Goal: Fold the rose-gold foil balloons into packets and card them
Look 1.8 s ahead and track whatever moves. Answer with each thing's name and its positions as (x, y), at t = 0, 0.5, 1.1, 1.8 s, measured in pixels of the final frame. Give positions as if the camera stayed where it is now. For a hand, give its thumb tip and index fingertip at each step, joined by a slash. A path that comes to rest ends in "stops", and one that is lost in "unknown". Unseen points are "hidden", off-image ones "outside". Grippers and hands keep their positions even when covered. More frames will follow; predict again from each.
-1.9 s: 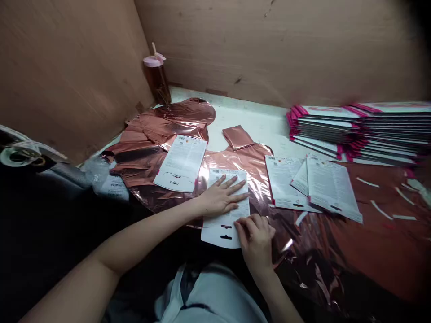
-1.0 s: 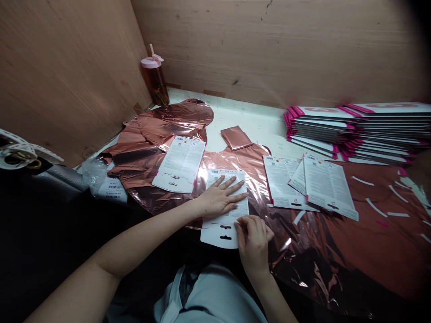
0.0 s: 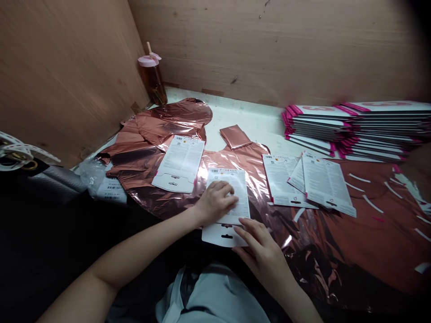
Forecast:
white and pink card sleeve: (226, 207) (226, 198) (244, 191) (320, 102)
left hand: (236, 204)/(236, 202) (219, 231)/(222, 230) (220, 223)/(213, 199) (173, 173)/(158, 168)
right hand: (239, 246)/(234, 236) (235, 234)/(226, 229) (244, 220)/(239, 211) (342, 98)/(332, 107)

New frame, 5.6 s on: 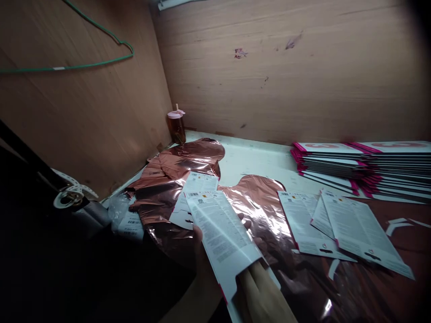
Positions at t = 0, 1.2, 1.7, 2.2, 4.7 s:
white and pink card sleeve: (224, 242) (246, 244) (248, 244) (245, 243) (429, 139)
bunch of sealed card packets: (342, 229) (342, 229) (342, 229) (342, 229) (335, 235)
right hand: (241, 286)/(228, 259) (267, 260)/(265, 263) (264, 274)/(258, 271) (266, 255)/(262, 252) (362, 207)/(374, 214)

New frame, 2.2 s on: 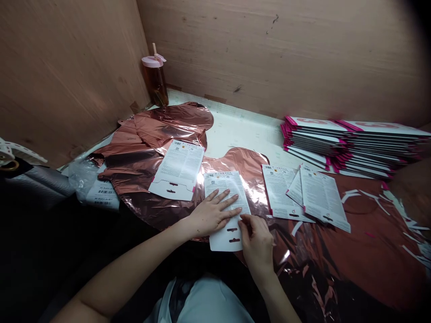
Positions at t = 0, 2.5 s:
white and pink card sleeve: (226, 210) (409, 117)
right hand: (244, 219)/(240, 217) (329, 179)/(336, 185)

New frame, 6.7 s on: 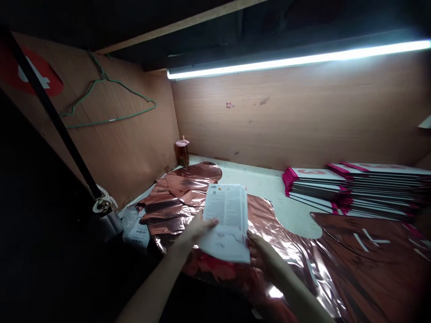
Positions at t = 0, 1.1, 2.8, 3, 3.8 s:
stack of empty white card sleeves: (226, 222) (233, 182) (226, 178) stops
large rose-gold foil balloon: (269, 247) (269, 247) (264, 259) (267, 256) (270, 260)
left hand: (223, 218)/(218, 211) (213, 175)/(210, 172) (249, 262)/(248, 233) (296, 296)/(285, 255) (273, 264)/(265, 236)
right hand: (247, 232)/(243, 232) (234, 180)/(234, 179) (344, 235)/(356, 240) unknown

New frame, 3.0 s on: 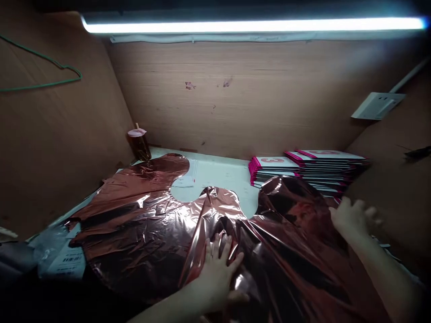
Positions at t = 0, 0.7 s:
left hand: (254, 298)/(246, 252) (236, 264)/(229, 233)

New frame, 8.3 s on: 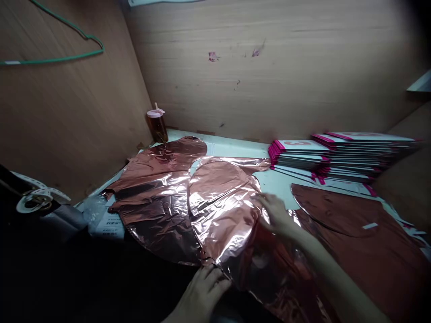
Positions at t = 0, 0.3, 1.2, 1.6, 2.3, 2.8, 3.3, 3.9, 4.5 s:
large rose-gold foil balloon: (226, 215) (228, 215) (221, 201) (228, 202) (237, 210) (237, 215) (248, 214) (246, 213) (234, 224)
left hand: (234, 318)/(235, 282) (202, 288)/(211, 261) (190, 208)/(192, 213) (232, 233)/(232, 212) (223, 256)/(229, 223) (202, 208)/(200, 215) (234, 227)/(240, 213) (235, 228)/(237, 213) (205, 220)/(205, 215)
right hand: (257, 213)/(249, 198) (254, 246)/(241, 235) (252, 205)/(253, 213) (252, 208)/(255, 214) (265, 244)/(250, 234) (264, 219)/(266, 224) (267, 216)/(264, 213) (250, 193)/(249, 189) (248, 241)/(237, 234)

